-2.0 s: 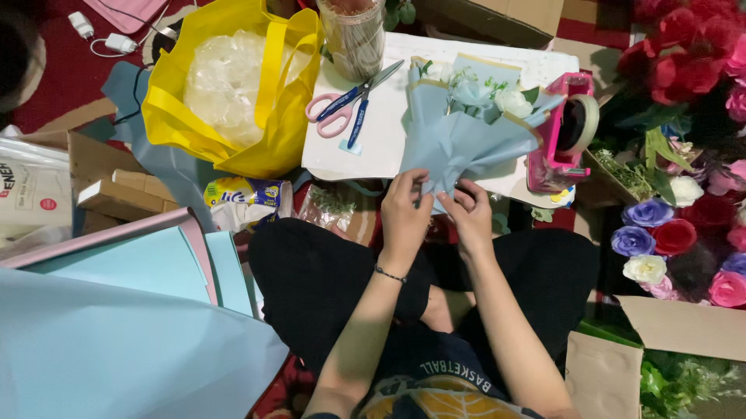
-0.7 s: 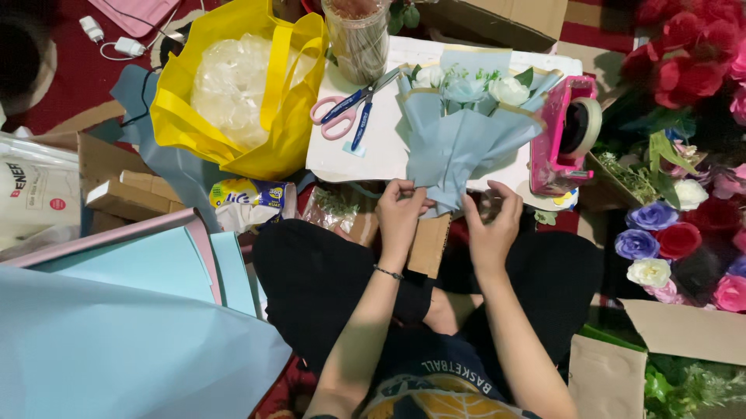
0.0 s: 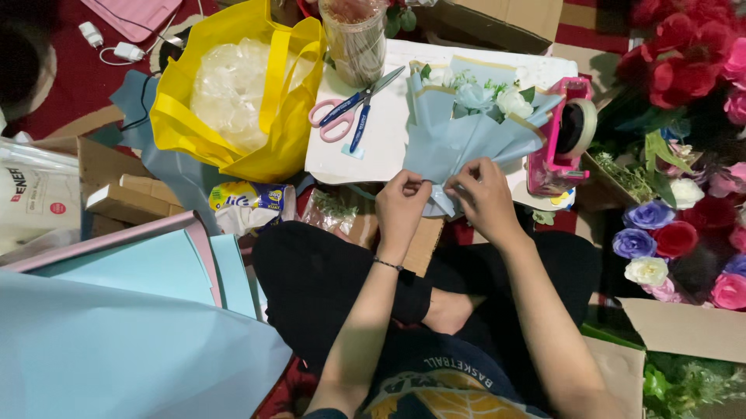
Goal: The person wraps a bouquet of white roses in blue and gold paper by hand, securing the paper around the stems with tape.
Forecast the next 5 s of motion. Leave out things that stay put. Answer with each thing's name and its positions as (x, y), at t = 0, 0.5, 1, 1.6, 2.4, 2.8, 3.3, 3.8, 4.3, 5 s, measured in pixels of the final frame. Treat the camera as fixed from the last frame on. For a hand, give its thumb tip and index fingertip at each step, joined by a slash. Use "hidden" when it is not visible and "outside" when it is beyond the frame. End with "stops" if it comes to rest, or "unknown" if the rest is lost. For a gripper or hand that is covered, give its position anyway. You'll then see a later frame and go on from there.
flat blue paper square: (432, 151) (429, 151) (439, 147) (435, 149) (389, 157) (361, 115) (352, 142) stops
pleated blue paper piece: (487, 144) (483, 145) (488, 145) (484, 144) (484, 154) (484, 154) (484, 154) (500, 154) (497, 149) (490, 144)
left hand: (426, 186)/(424, 185) (427, 184)/(425, 182) (431, 193)/(431, 188) (428, 195)/(426, 189) (385, 185)/(371, 168) (396, 133)/(400, 124) (429, 209)/(407, 187) (454, 232)/(422, 200) (484, 193)/(465, 180) (472, 172)/(453, 162)
right hand: (448, 187)/(452, 188) (455, 188)/(459, 184) (432, 198)/(441, 195) (444, 200)/(449, 201) (492, 190)/(498, 192) (506, 208)/(504, 208) (506, 218)/(508, 200) (479, 195)/(495, 184) (487, 178)/(497, 180) (458, 200)/(479, 184)

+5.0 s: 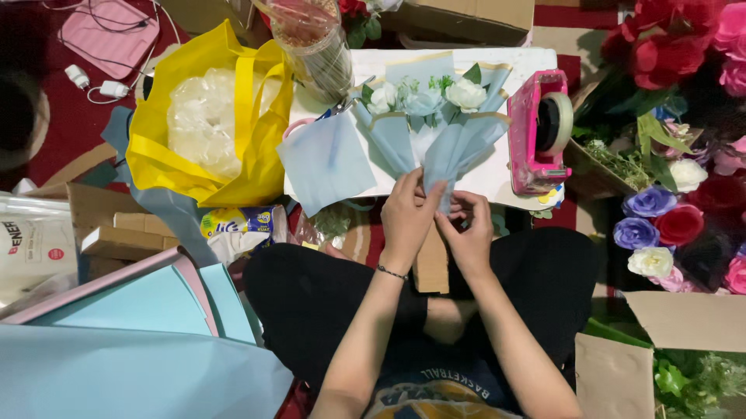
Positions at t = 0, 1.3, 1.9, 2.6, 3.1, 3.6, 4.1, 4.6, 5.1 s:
white rose bouquet in blue wrap: (430, 130) (432, 126) (408, 136) (368, 142) (372, 135) (369, 138) (377, 139) (416, 133) (451, 120)
pleated blue paper piece: (450, 161) (426, 166) (389, 182) (373, 218) (372, 226) (381, 245) (398, 266) (390, 306) (351, 218)
left hand: (444, 185)/(426, 174) (426, 188)/(421, 183) (398, 193)/(386, 176) (396, 207)/(385, 198) (408, 217)/(391, 205) (417, 231)/(404, 230) (409, 241)/(411, 235) (390, 295)/(415, 262) (388, 216)/(377, 203)
right hand: (437, 212)/(457, 194) (454, 196)/(457, 184) (403, 236)/(427, 205) (429, 233)/(430, 206) (429, 238)/(430, 203) (423, 240)/(424, 203) (427, 241)/(427, 198) (430, 229)/(447, 182) (459, 199)/(470, 191)

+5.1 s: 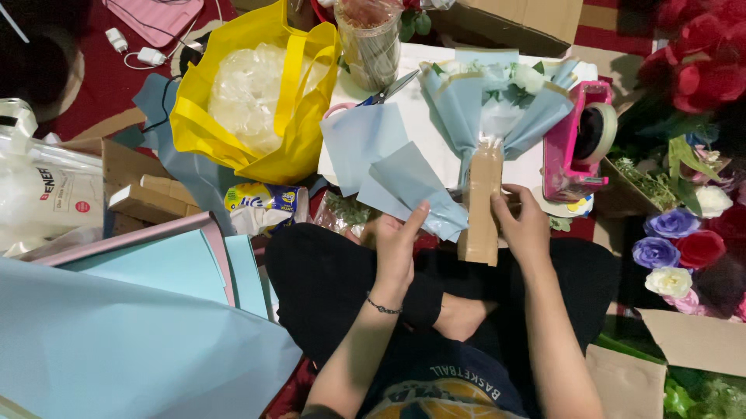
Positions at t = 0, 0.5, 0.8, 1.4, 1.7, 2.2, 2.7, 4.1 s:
pleated blue paper piece: (410, 191) (442, 206) (441, 202) (432, 206) (400, 187) (423, 198) (440, 198) (420, 213)
left hand: (433, 200)/(419, 188) (465, 220)/(454, 208) (448, 209)/(444, 216) (438, 210)/(434, 214) (413, 190)/(404, 184) (437, 203)/(428, 193) (453, 203)/(449, 202) (448, 217)/(422, 200)
right hand: (494, 196)/(504, 190) (463, 226)/(471, 216) (464, 225)/(468, 223) (454, 238)/(453, 240) (516, 218)/(523, 214) (518, 201)/(527, 214) (482, 231)/(490, 218) (452, 223)/(451, 225)

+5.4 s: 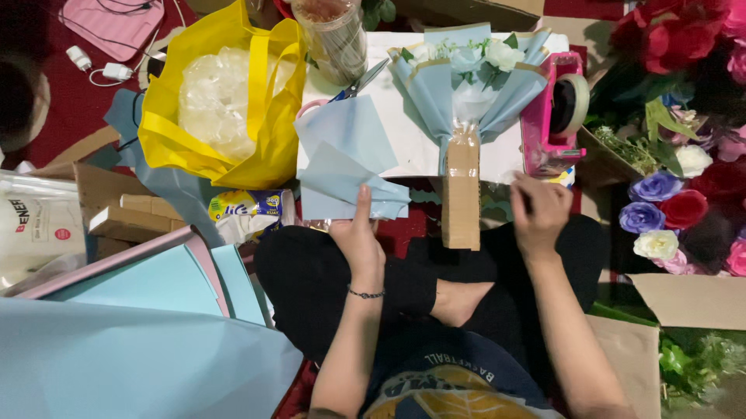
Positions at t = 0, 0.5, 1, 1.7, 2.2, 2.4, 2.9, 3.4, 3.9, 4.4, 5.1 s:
white rose bouquet in blue wrap: (467, 105) (467, 105) (467, 105) (467, 105) (467, 105) (467, 105) (467, 105) (467, 105) (467, 105) (469, 106) (449, 139)
pleated blue paper piece: (347, 189) (399, 190) (412, 204) (402, 199) (392, 193) (339, 189) (376, 192) (403, 190) (459, 205) (508, 181) (492, 151)
left hand: (369, 191)/(353, 190) (419, 193)/(399, 183) (427, 209)/(406, 198) (412, 190)/(391, 181) (404, 185)/(385, 180) (352, 182)/(322, 190) (389, 187)/(374, 190) (418, 196)/(403, 188) (472, 226)/(451, 219) (469, 217)/(446, 195) (473, 236)/(444, 213)
right hand: (512, 183)/(515, 183) (485, 218)/(491, 210) (430, 226)/(433, 219) (454, 213)/(451, 211) (490, 203)/(489, 205) (551, 194)/(553, 195) (484, 207)/(486, 189) (484, 233)/(484, 227) (468, 228)/(478, 216) (500, 209)/(505, 203) (490, 176)/(493, 171)

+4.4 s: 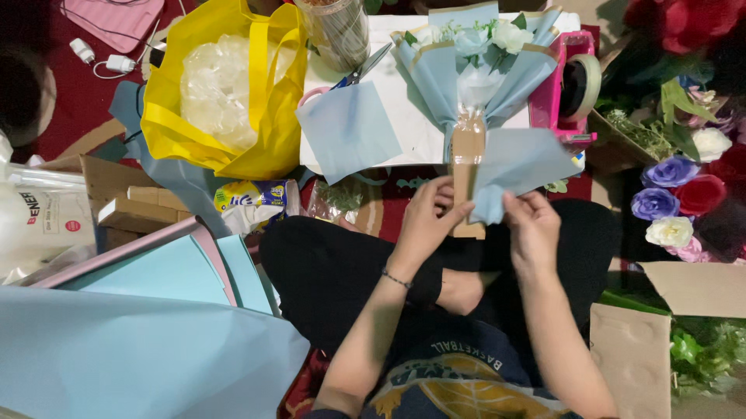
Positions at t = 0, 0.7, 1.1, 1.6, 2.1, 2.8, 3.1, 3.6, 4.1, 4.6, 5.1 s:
white rose bouquet in blue wrap: (473, 88) (454, 123) (457, 115) (456, 112) (458, 109) (452, 107) (448, 107) (508, 82) (437, 115) (409, 97) (409, 105)
flat blue paper square: (349, 130) (349, 130) (349, 130) (349, 130) (349, 130) (349, 130) (349, 130) (344, 120) (307, 110) (296, 112) (296, 112)
pleated blue paper piece: (515, 166) (498, 135) (499, 126) (496, 122) (510, 120) (497, 111) (496, 110) (574, 99) (503, 101) (488, 86) (477, 101)
left hand: (473, 204)/(450, 182) (478, 223)/(448, 200) (473, 171)/(458, 163) (469, 151)/(460, 154) (480, 145)/(469, 146) (477, 134)/(465, 144) (478, 135)/(465, 145) (357, 140)/(338, 133) (300, 144)/(298, 123) (493, 106)/(455, 62) (472, 67)/(465, 68)
right hand: (506, 195)/(512, 190) (496, 161)/(500, 156) (483, 159)/(491, 158) (491, 150)/(493, 150) (490, 148)/(507, 144) (477, 153)/(481, 145) (477, 163)/(482, 143) (534, 152)/(544, 127) (497, 156)/(492, 136) (487, 145)/(480, 126) (489, 143)/(479, 125)

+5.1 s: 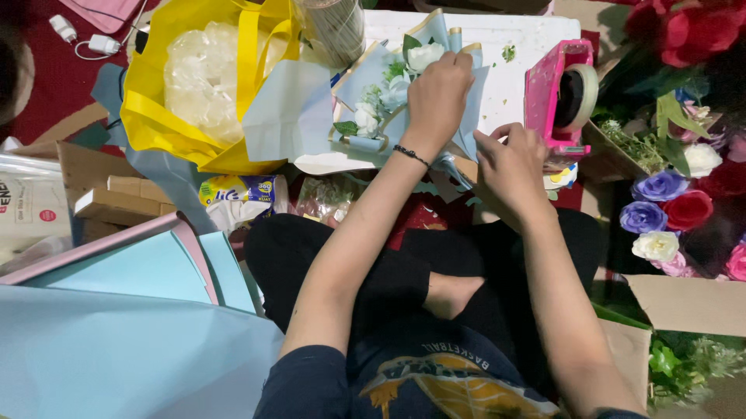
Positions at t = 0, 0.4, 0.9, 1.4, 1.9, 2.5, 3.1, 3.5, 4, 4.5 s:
white rose bouquet in blue wrap: (402, 111) (392, 108) (407, 109) (404, 108) (396, 101) (394, 99) (385, 95) (393, 94) stops
pleated blue paper piece: (472, 111) (470, 98) (461, 101) (492, 96) (457, 105) (461, 109) (458, 113) (474, 107) (468, 114) (456, 121)
left hand: (468, 76)/(461, 77) (483, 85)/(463, 44) (451, 175)/(458, 163) (502, 101)/(477, 72) (450, 64)/(463, 45) (463, 83)/(471, 51) (478, 75)/(453, 40) (494, 81)/(501, 58) (495, 101)/(469, 85) (466, 77)/(457, 75)
right hand: (482, 154)/(473, 135) (463, 136)/(467, 129) (458, 134)/(462, 124) (468, 143)/(472, 146) (462, 136)/(465, 127) (467, 138)/(471, 128) (467, 135)/(470, 136) stops

